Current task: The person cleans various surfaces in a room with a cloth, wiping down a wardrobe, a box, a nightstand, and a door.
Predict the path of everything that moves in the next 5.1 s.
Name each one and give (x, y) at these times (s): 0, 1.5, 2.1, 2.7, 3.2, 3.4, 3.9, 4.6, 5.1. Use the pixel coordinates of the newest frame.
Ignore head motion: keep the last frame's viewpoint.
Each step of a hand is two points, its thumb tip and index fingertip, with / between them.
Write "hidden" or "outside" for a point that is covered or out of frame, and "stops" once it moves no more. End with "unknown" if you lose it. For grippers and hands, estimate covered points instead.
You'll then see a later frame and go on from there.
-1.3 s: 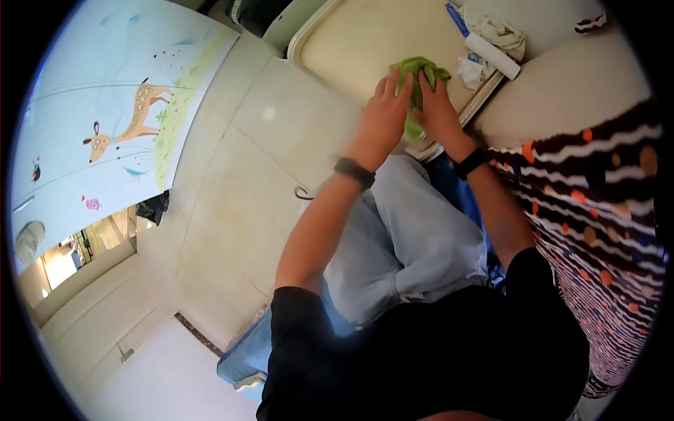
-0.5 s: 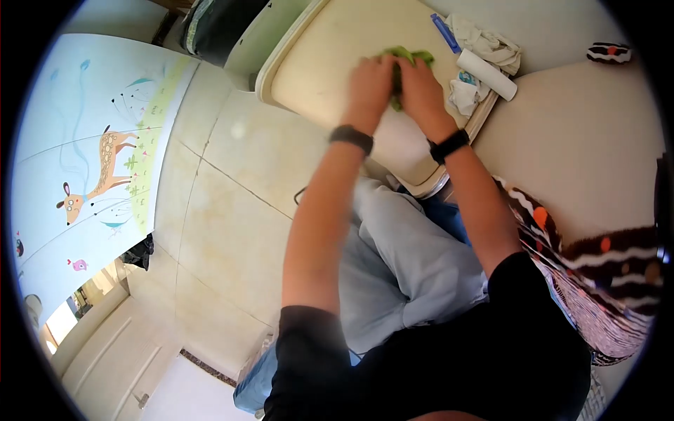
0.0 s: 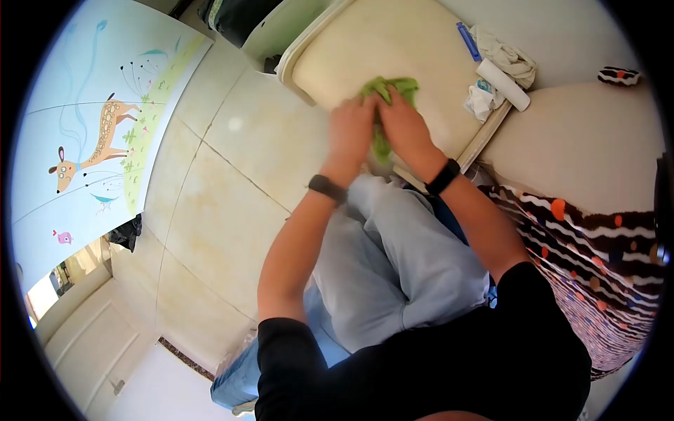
green cleaning cloth: (385, 103) (426, 79) (447, 103) (449, 138) (433, 111) (407, 75) (371, 85) (322, 209) (276, 366)
white MAIDENG box: hidden hidden hidden hidden hidden hidden hidden (303, 409) (312, 386)
left hand: (367, 117)/(371, 104) (403, 79)/(400, 80) (425, 120)/(427, 118) (427, 144)/(427, 148) (404, 131)/(408, 129) (369, 95)/(376, 86) (359, 83)/(359, 75) (256, 409)/(252, 403) (321, 410)/(326, 399)
right hand: (384, 118)/(378, 98) (406, 96)/(413, 78) (428, 124)/(434, 99) (441, 154)/(443, 129) (412, 139)/(412, 113) (382, 94)/(388, 72) (370, 84)/(369, 65) (323, 215)/(312, 183) (280, 368)/(258, 358)

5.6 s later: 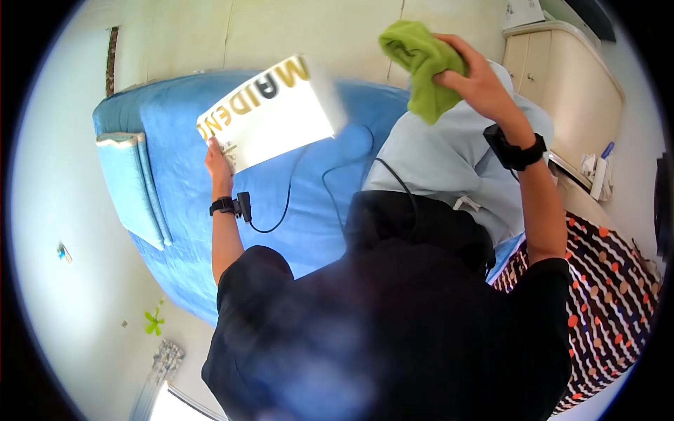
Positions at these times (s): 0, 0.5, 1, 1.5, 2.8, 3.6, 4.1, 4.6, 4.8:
green cleaning cloth: (423, 67) (461, 116) (601, 199) (636, 222) (605, 169) (614, 169) (618, 170) (592, 122) (589, 122)
white MAIDENG box: (272, 114) (320, 68) (554, 102) (571, 169) (606, 96) (616, 125) (620, 137) stops
left hand: (210, 140)/(223, 138) (222, 61)/(224, 52) (568, 67)/(604, 35) (633, 173)/(648, 151) unknown
right hand: (438, 76)/(428, 42) (473, 140)/(476, 96) (598, 214)/(615, 192) (635, 246)/(647, 209) (605, 179)/(609, 177) unknown

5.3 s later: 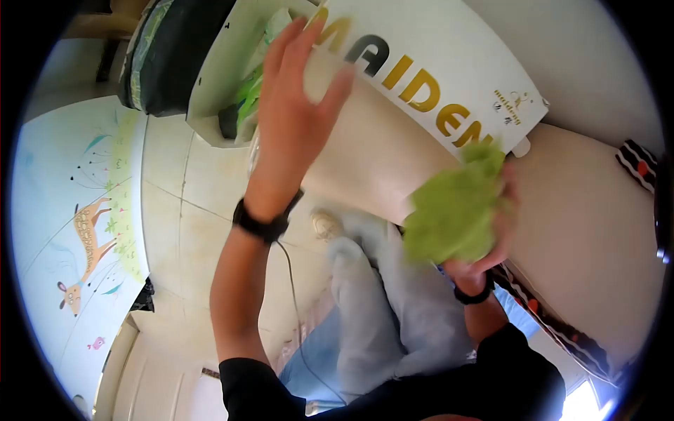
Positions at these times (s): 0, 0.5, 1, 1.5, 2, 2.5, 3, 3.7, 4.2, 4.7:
green cleaning cloth: (455, 208) (493, 139) (576, 155) hidden hidden hidden hidden hidden hidden hidden
white MAIDENG box: (437, 74) (441, 53) (446, 53) (446, 53) hidden hidden hidden hidden hidden hidden
left hand: (343, 70)/(320, 25) (376, 37)/outside (287, 330)/(280, 302) unknown
right hand: (449, 228)/(479, 197) (503, 152)/(515, 130) (574, 213)/(598, 140) unknown

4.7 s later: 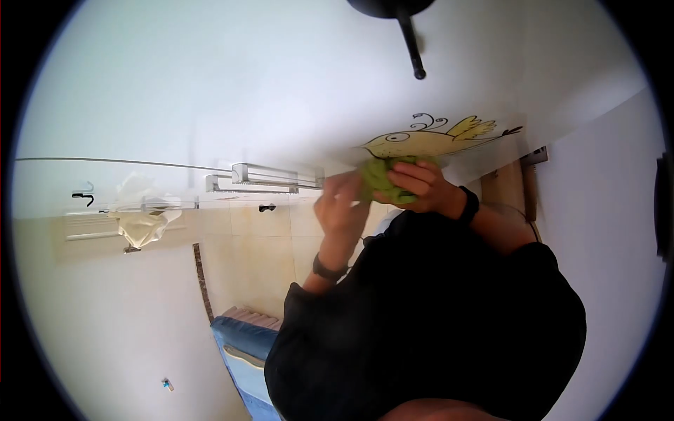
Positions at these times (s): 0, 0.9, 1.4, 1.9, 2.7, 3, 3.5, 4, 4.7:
green cleaning cloth: (388, 180) (479, 173) (414, 174) (313, 190) (271, 196) (277, 199) (247, 193) (206, 192) (239, 194)
left hand: (365, 186)/(361, 172) (438, 179)/(455, 161) (365, 191)/(369, 174) (266, 212)/(247, 202) (256, 208)/(236, 201) (262, 208)/(249, 199) (238, 202)/(220, 195) (203, 203)/(193, 197) (230, 204)/(217, 199)
right hand: (388, 191)/(381, 190) (457, 182)/(471, 165) (415, 189)/(424, 170) (340, 196)/(337, 171) (280, 192)/(276, 198) (283, 203)/(270, 204) (255, 197)/(236, 197) (207, 209)/(191, 208) (244, 204)/(224, 201)

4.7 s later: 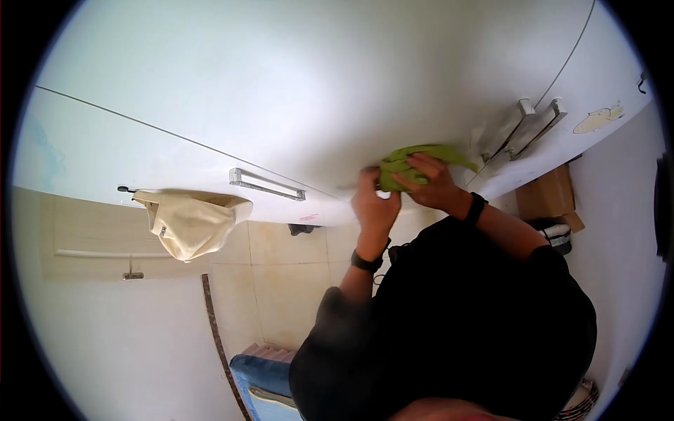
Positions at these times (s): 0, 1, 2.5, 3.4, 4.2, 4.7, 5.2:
green cleaning cloth: (415, 166) (446, 163) (362, 173) (277, 200) (308, 204) (288, 215) (326, 207)
left hand: (394, 181)/(380, 172) (422, 176)/(416, 168) (338, 189)/(335, 172) (280, 215)/(254, 205) (299, 214)/(290, 203) (279, 222)/(272, 211) (311, 215)/(309, 202)
right hand: (404, 184)/(389, 176) (437, 180)/(425, 174) (353, 188)/(364, 184) (292, 209)/(269, 200) (317, 210)/(304, 202) (292, 226)/(276, 213) (329, 220)/(323, 203)

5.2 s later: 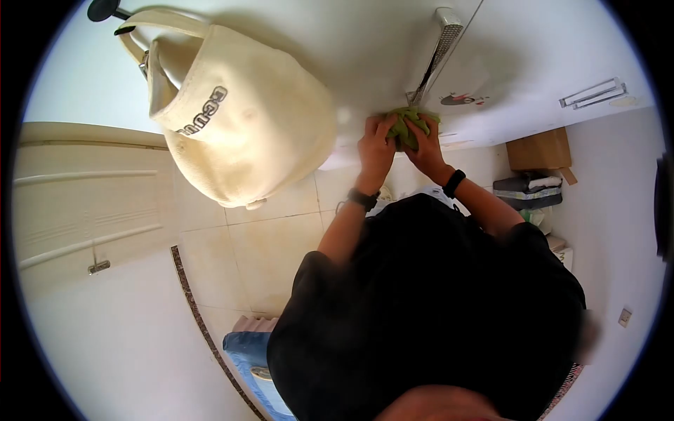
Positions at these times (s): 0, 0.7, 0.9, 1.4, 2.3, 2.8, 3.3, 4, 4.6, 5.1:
green cleaning cloth: (408, 126) (357, 137) (374, 135) (349, 169) (178, 139) (197, 147) (179, 134) (208, 122) (207, 51) (155, 38)
left hand: (386, 136)/(393, 117) (332, 146)/(328, 126) (354, 143)/(354, 118) (333, 170)/(334, 148) (173, 145)/(150, 137) (193, 151)/(175, 140) (161, 135)/(145, 123) (199, 104)/(191, 95) (194, 52)/(201, 32) (151, 40)/(151, 21)
right hand: (401, 144)/(402, 122) (359, 155)/(345, 129) (381, 149)/(370, 122) (360, 179)/(351, 152) (188, 150)/(176, 130) (208, 156)/(202, 144) (206, 138)/(206, 142) (232, 116)/(222, 126) (217, 61)/(209, 42) (181, 41)/(160, 24)

